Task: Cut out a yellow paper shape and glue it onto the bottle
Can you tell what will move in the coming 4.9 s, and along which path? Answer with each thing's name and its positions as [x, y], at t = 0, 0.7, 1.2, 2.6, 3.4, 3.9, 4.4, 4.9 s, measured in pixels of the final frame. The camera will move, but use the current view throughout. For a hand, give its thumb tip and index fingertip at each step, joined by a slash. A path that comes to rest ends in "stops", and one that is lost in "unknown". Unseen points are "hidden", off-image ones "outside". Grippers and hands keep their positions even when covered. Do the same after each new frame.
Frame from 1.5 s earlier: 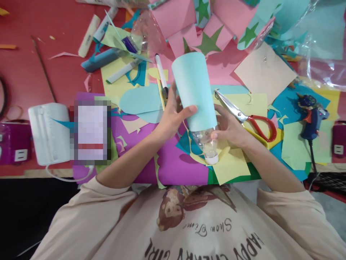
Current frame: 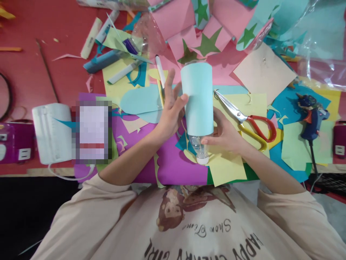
plastic bottle wrapped in light blue paper: [198, 108] [197, 116] [200, 104] [212, 91] stops
rounded light blue paper cutout: [141, 101] [141, 101] [141, 101] [141, 101] [141, 101] [147, 103] [156, 114] [153, 110]
narrow yellow paper strip: [161, 94] [161, 94] [161, 94] [161, 94] [161, 94] [161, 94] [175, 117] [161, 100]
small yellow paper scrap: hidden hidden hidden hidden [185, 83] [192, 88] stops
left hand: [187, 95]/[176, 64] [195, 102]/[182, 65] [193, 105]/[186, 69] [146, 101]/[147, 98] [188, 87]/[183, 84] [154, 114]/[149, 99] [164, 126]/[155, 106] [155, 83]/[156, 76]
right hand: [200, 143]/[200, 108] [198, 151]/[198, 106] [200, 135]/[207, 98] [211, 114]/[215, 121] [213, 115]/[218, 125] [213, 114]/[218, 125] [213, 114]/[219, 125] [208, 122]/[214, 134]

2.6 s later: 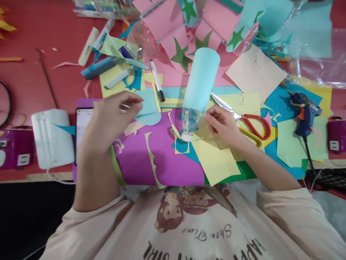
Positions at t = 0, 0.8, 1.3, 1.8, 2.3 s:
rounded light blue paper cutout: [146, 103] [146, 103] [142, 106] [152, 116] [149, 112]
narrow yellow paper strip: [156, 97] [156, 97] [156, 97] [171, 119] [157, 103]
small yellow paper scrap: hidden [178, 85] [185, 90] stops
left hand: [141, 104]/[142, 101] [183, 89]/[178, 86] [150, 117]/[145, 102] [160, 128]/[151, 108] [150, 87]/[151, 80]
right hand: [204, 115]/[209, 121] [206, 115]/[212, 125] [206, 114]/[212, 125] [206, 115]/[213, 125] [201, 122]/[208, 133]

